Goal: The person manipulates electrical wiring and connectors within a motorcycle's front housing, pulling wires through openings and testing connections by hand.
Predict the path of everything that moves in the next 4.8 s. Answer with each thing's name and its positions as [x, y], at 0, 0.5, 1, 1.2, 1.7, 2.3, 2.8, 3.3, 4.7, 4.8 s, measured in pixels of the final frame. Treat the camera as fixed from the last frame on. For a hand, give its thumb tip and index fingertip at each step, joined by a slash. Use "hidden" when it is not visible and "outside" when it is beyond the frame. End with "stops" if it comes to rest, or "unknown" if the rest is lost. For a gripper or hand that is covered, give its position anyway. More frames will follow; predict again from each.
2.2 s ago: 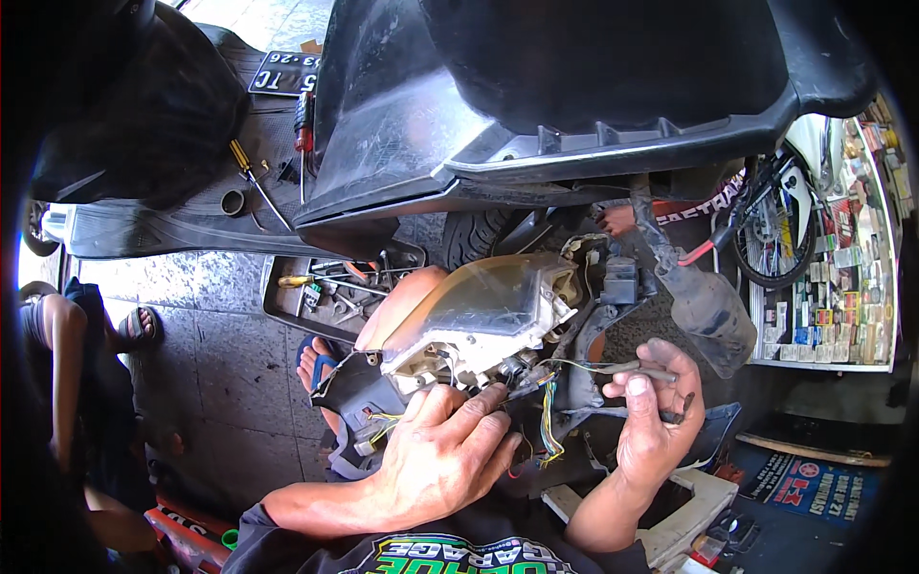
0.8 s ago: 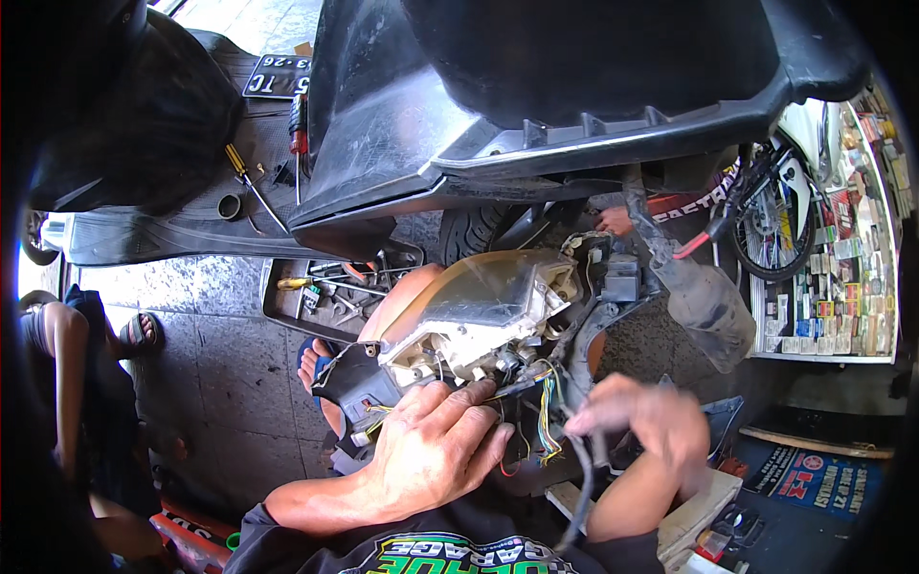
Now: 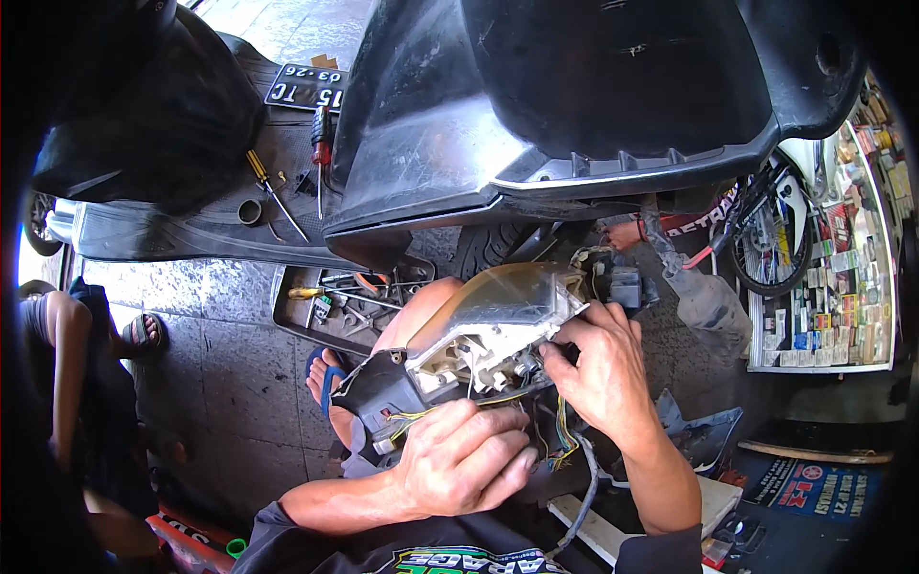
left hand: [526, 449]/[520, 436] [515, 492]/[508, 481] [484, 501]/[476, 490] [490, 499]/[479, 489] [540, 486]/[537, 476] [574, 493]/[571, 481] [555, 526]/[546, 514] [552, 540]/[520, 533] [547, 535]/[508, 532] [550, 536]/[510, 532]
right hand: [548, 352]/[558, 341] [685, 342]/[677, 330] [618, 398]/[621, 407] [625, 386]/[628, 388] [600, 425]/[628, 383] [625, 427]/[637, 414] [642, 414]/[650, 396] [653, 408]/[660, 388] [643, 412]/[652, 395] [647, 414]/[653, 394]

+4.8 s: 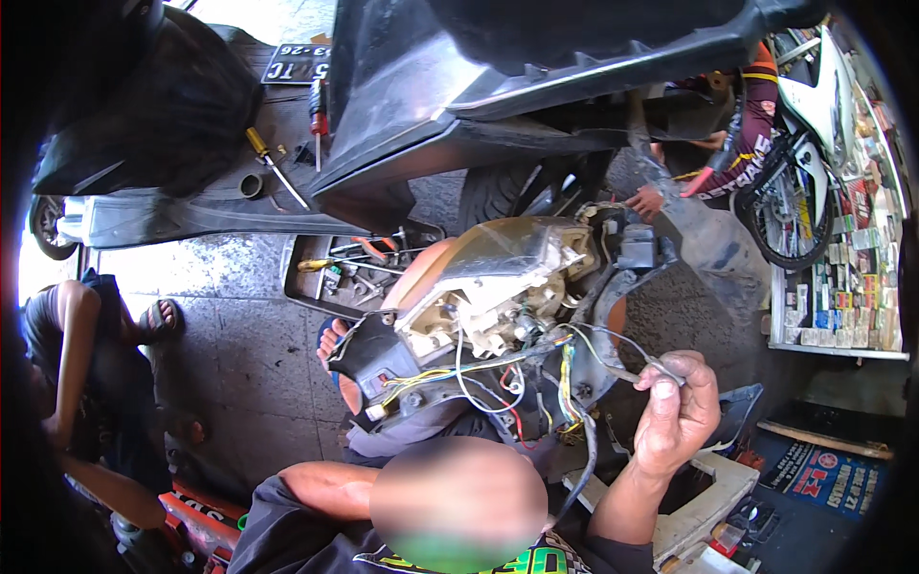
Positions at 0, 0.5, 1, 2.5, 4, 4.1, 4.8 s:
speedometer assembly with black housing and wiring: [495, 303] [489, 304] [511, 306] [492, 306] [479, 281] [480, 282] [491, 291]
left hand: [550, 515]/[508, 508] [553, 518]/[509, 513] [539, 515]/[521, 507] [404, 479]/[389, 475] [482, 421]/[498, 397] [481, 422]/[496, 397] [491, 424]/[496, 394]
right hand: [660, 383]/[667, 361] [654, 378]/[670, 359] [621, 368]/[642, 354] [674, 363]/[679, 345] [670, 348]/[670, 333] [670, 357]/[670, 342] [586, 431]/[607, 404]

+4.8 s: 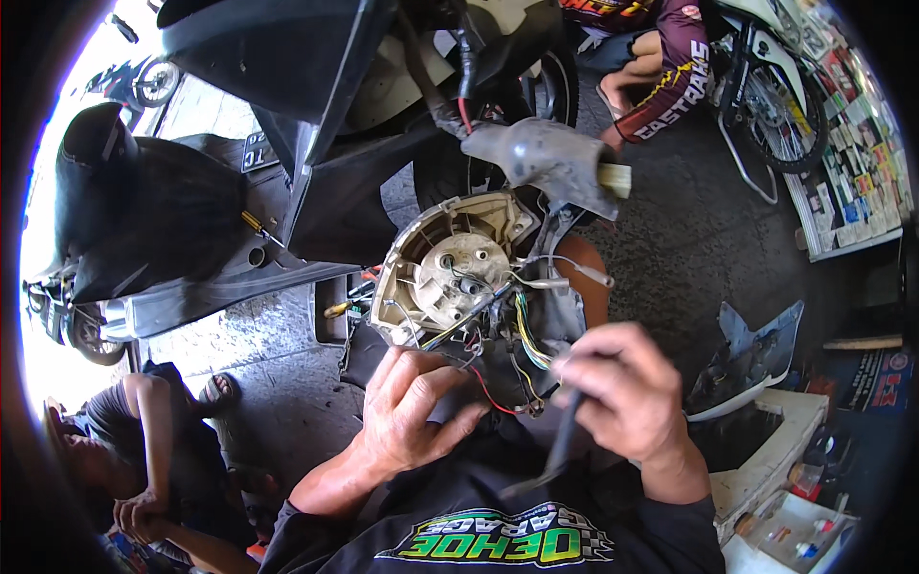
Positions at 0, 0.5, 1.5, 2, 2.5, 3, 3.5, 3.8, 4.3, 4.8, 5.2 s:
speedometer assembly with black housing and wiring: [457, 284] [447, 284] [459, 291] [455, 288] [453, 284] [456, 282] [457, 282] [454, 281] [450, 265] [449, 282] [445, 288]
left hand: [479, 403]/[462, 371] [536, 473]/[537, 460] [576, 432]/[572, 427] [561, 431]/[587, 422] [565, 446]/[579, 415] [568, 438]/[566, 371] [564, 430]/[555, 392] [552, 412]/[556, 384] [465, 351]/[461, 332] [465, 407]/[468, 378] [476, 404]/[468, 380]
right hand: [565, 391]/[563, 357] [606, 343]/[613, 312] [620, 402]/[621, 368] [616, 401]/[611, 366] [604, 446]/[595, 389] [553, 486]/[571, 398] [666, 430]/[620, 360] [708, 362]/[653, 286] [683, 326]/[627, 287] [630, 365]/[622, 302] [519, 399]/[514, 362]

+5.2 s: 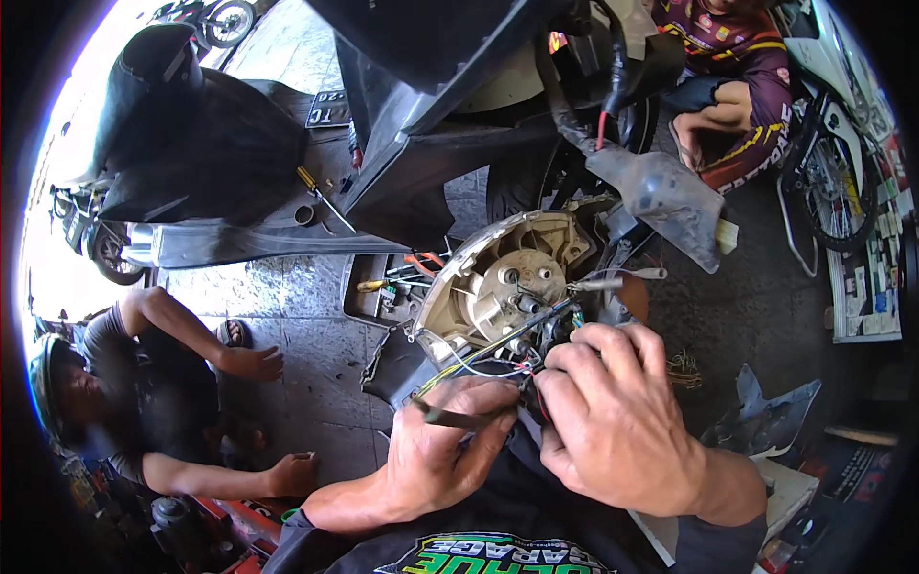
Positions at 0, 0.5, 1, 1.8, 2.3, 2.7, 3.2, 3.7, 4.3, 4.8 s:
speedometer assembly with black housing and wiring: [507, 294] [506, 290] [507, 288] [516, 279] [508, 283] [488, 293] [476, 297] [491, 290] [498, 287] [505, 282]
left hand: [509, 416]/[511, 392] [482, 404]/[504, 389] [481, 403]/[504, 387] [470, 380]/[483, 366] [450, 375]/[462, 358] [449, 382]/[461, 357] [400, 345]/[414, 338] [400, 346]/[402, 345] [433, 325]/[447, 280] [413, 291]/[409, 276]
right hand: [553, 421]/[558, 383] [570, 343]/[567, 328] [541, 359]/[542, 355] [559, 330]/[550, 324] [578, 363]/[562, 339] [535, 403]/[522, 375] [520, 397]/[505, 372] [648, 385]/[648, 365] [597, 403]/[601, 386] [564, 432]/[564, 416]

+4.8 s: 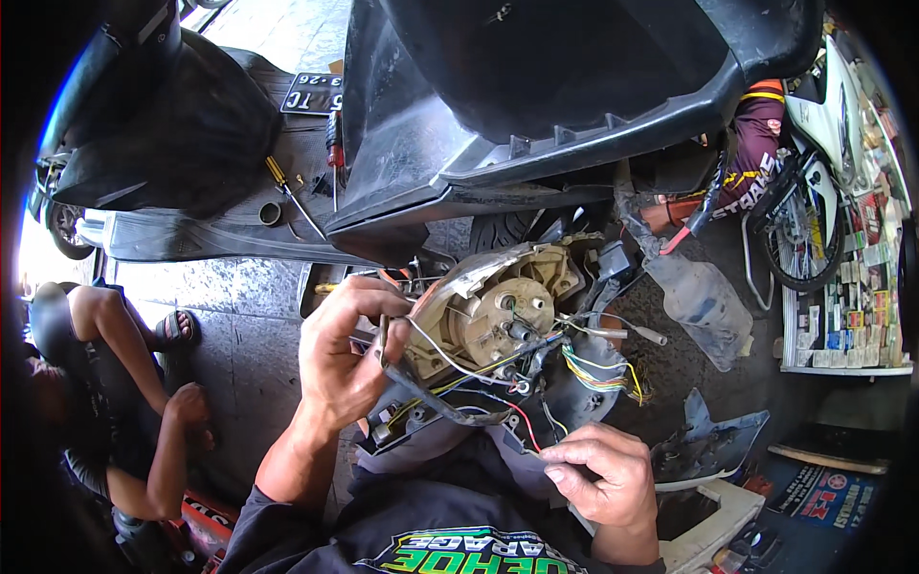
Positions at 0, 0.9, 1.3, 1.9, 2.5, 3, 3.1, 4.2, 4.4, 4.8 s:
speedometer assembly with black housing and wiring: [500, 324] [482, 325] [486, 332] [505, 334] [512, 344] [591, 437] [595, 451] [528, 366] [523, 350] [505, 346]
left hand: [401, 325]/[398, 311] [335, 351]/[360, 348] [379, 339]/[390, 345] [411, 324]/[413, 310] [433, 407]/[433, 354] [456, 491]/[488, 437] [467, 499]/[500, 457] [440, 424]/[451, 383] [446, 409]/[452, 373] [438, 401]/[437, 371]
right hand: [546, 467]/[549, 454] [546, 467]/[551, 456] [550, 462]/[555, 452] [549, 432]/[558, 412] [534, 430]/[538, 403] [552, 455]/[558, 433] [560, 464]/[565, 442] [560, 440]/[558, 428] [566, 441]/[571, 423] [577, 431]/[572, 409]

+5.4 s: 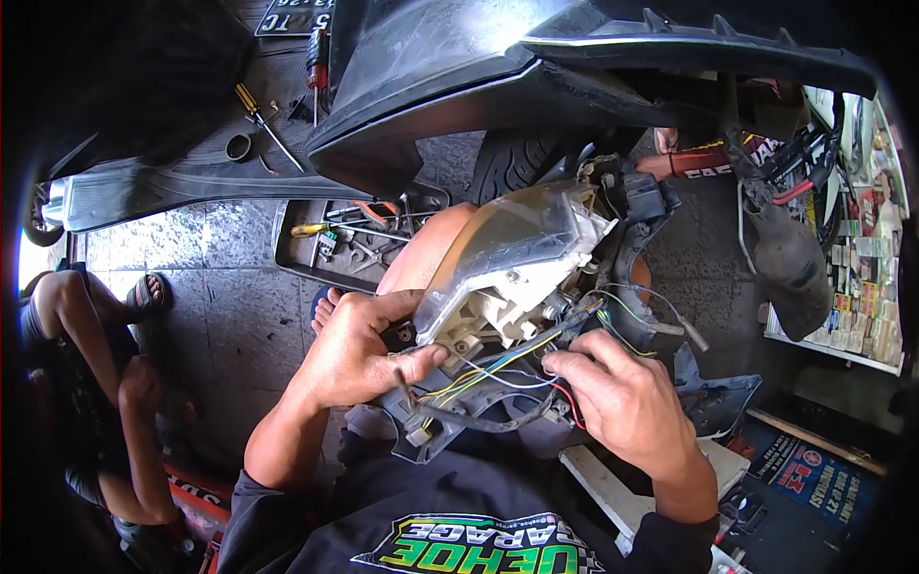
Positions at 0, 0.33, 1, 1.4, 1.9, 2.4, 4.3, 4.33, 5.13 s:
speedometer assembly with black housing and wiring: [515, 283] [510, 280] [511, 281] [512, 278] [511, 279] [513, 276] [506, 275] [508, 275] [546, 305]
left hand: [440, 356]/[438, 316] [436, 339]/[435, 306] [437, 340]/[433, 311] [437, 342]/[432, 308] [441, 341]/[435, 306] [443, 347]/[438, 310] [429, 347]/[423, 317] [429, 352]/[421, 321] [440, 391]/[435, 320]
right hand: [573, 380]/[557, 360] [581, 373]/[555, 350] [558, 373]/[567, 365] [564, 377]/[561, 363] [575, 392]/[553, 362] [575, 378]/[562, 348] [554, 366]/[559, 357] [554, 362]/[559, 356] [548, 368]/[547, 360]

